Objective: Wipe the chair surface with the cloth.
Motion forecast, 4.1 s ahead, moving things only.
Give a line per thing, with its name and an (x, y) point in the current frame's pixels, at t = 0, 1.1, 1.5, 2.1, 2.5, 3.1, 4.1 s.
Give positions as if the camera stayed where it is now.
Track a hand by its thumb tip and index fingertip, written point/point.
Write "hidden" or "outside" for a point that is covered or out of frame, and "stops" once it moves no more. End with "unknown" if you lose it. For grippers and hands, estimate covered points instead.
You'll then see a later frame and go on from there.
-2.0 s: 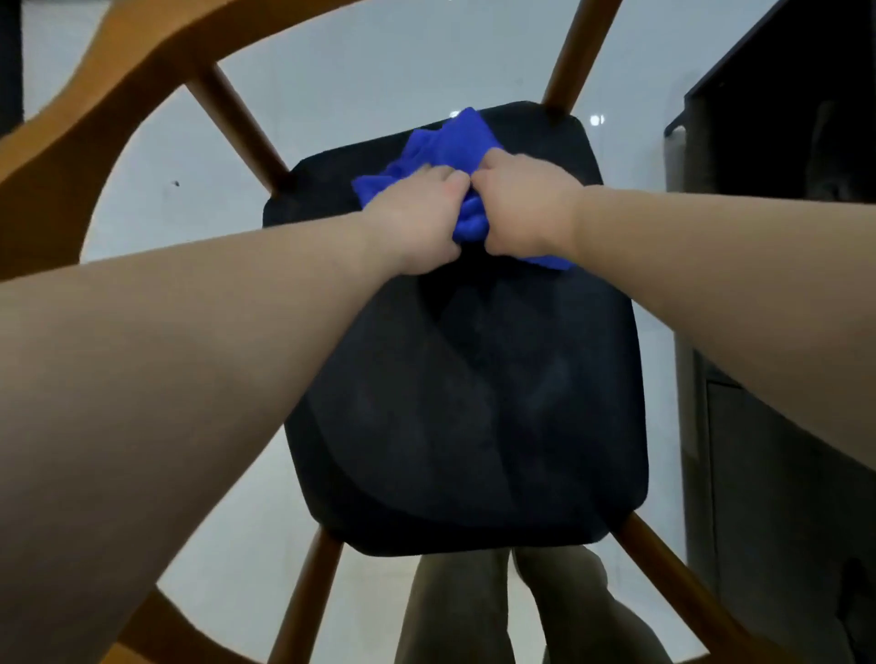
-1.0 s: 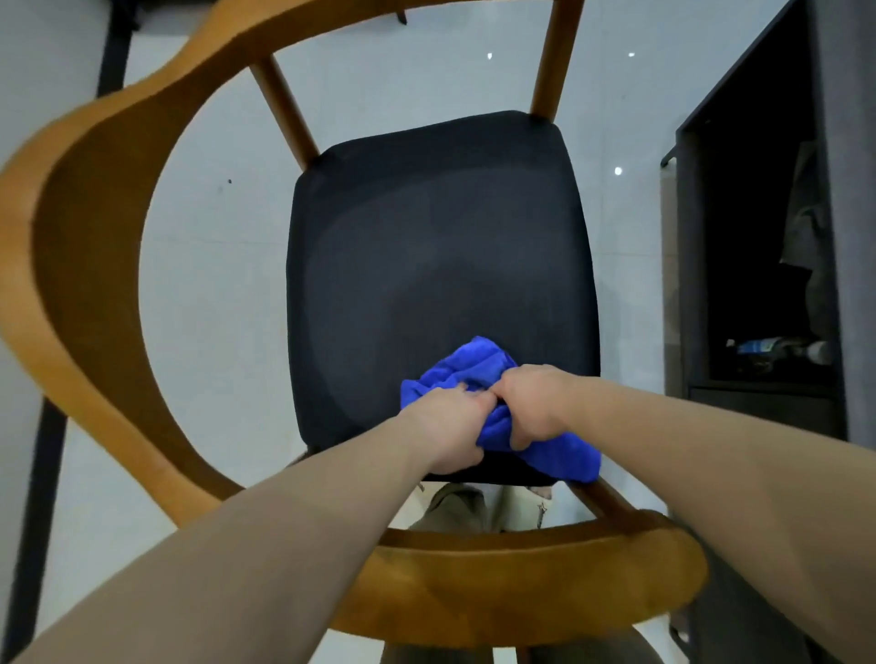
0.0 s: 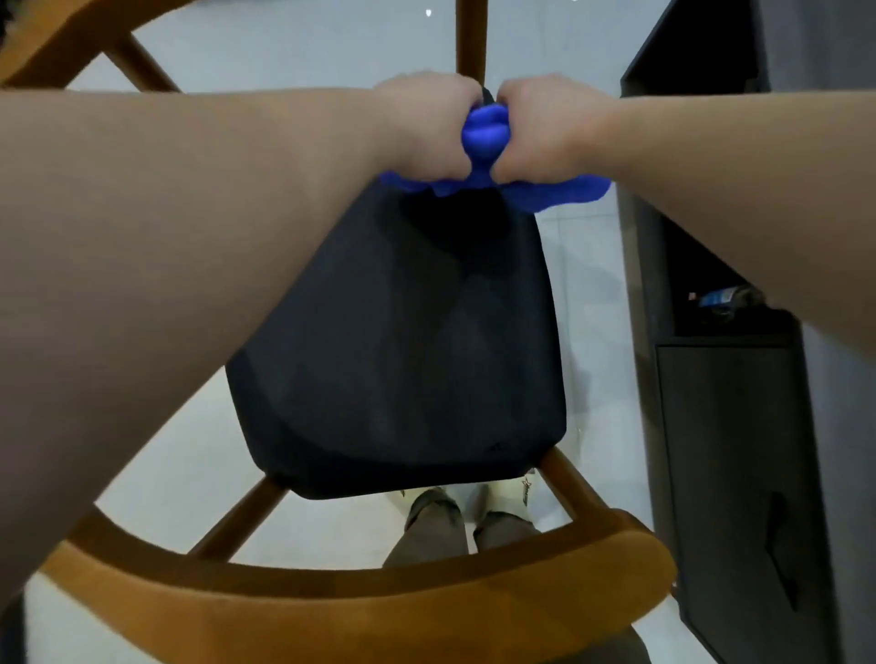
blue cleaning cloth: (486, 153) (510, 411) (508, 439) (389, 435) (349, 419) (546, 328) (268, 298)
left hand: (456, 168)/(470, 135) (519, 453)/(501, 441) (513, 490)/(513, 456) (361, 478)/(368, 461) (331, 459)/(329, 409) (527, 344)/(528, 314) (239, 307)/(255, 275)
right hand: (499, 171)/(500, 128) (542, 464)/(519, 424) (535, 489)/(529, 450) (398, 479)/(397, 454) (363, 451)/(354, 420) (565, 355)/(545, 328) (263, 311)/(262, 277)

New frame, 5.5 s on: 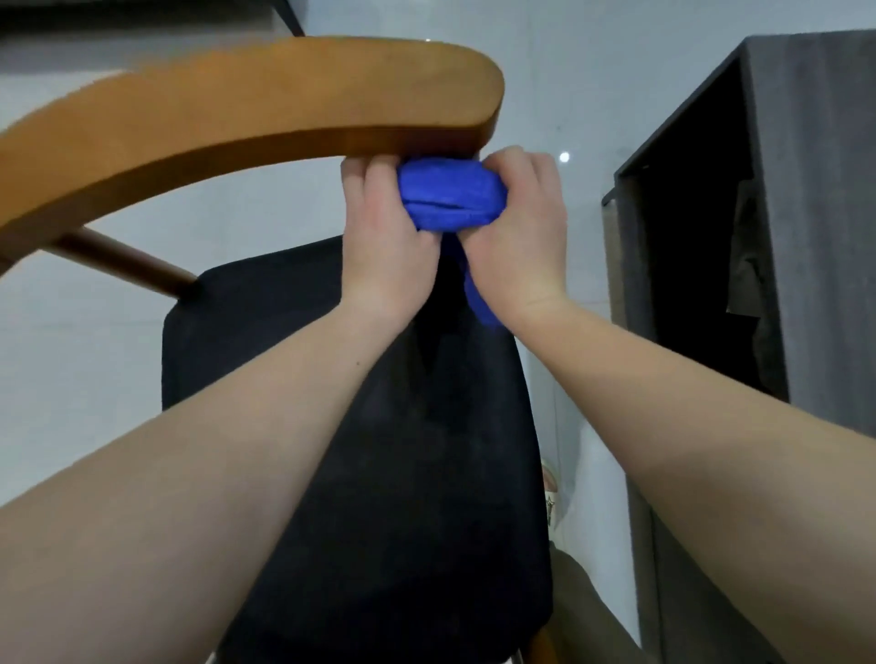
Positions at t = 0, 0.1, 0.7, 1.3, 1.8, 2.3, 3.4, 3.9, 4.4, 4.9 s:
blue cleaning cloth: (454, 208) (448, 201) (339, 232) (111, 271) (173, 328) (164, 604) (377, 656) (519, 639) (527, 650) outside
left hand: (423, 204)/(413, 175) (412, 199)/(408, 171) (309, 234)/(301, 228) (75, 282)/(60, 267) (152, 373)/(141, 328) outside/(154, 657) outside/(392, 642) outside outside outside
right hand: (472, 206)/(473, 187) (462, 194)/(471, 177) (347, 230)/(352, 209) (140, 250)/(137, 235) (150, 359)/(162, 315) outside/(193, 661) (445, 649)/(424, 636) outside outside outside

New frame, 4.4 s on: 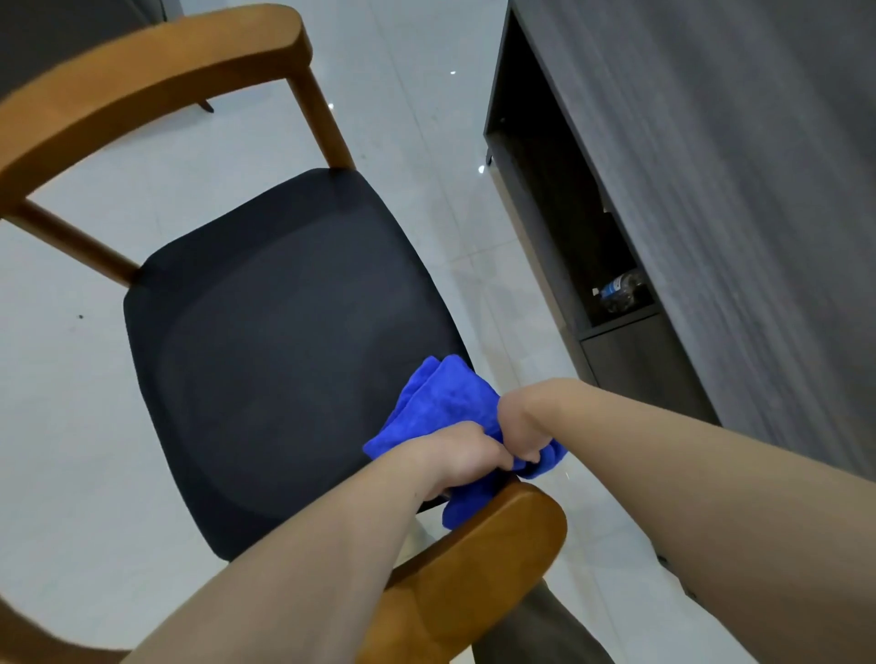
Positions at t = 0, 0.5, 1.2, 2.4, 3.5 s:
blue cleaning cloth: (458, 427) (469, 431) (496, 438) (461, 366) (291, 492)
left hand: (522, 460)/(504, 457) (514, 471)/(508, 468) (515, 481)/(521, 464) (388, 390)/(389, 289) (153, 552)/(160, 513)
right hand: (538, 442)/(538, 447) (539, 456)/(531, 457) (547, 462)/(527, 456) (495, 377)/(487, 335) (418, 499)/(357, 388)

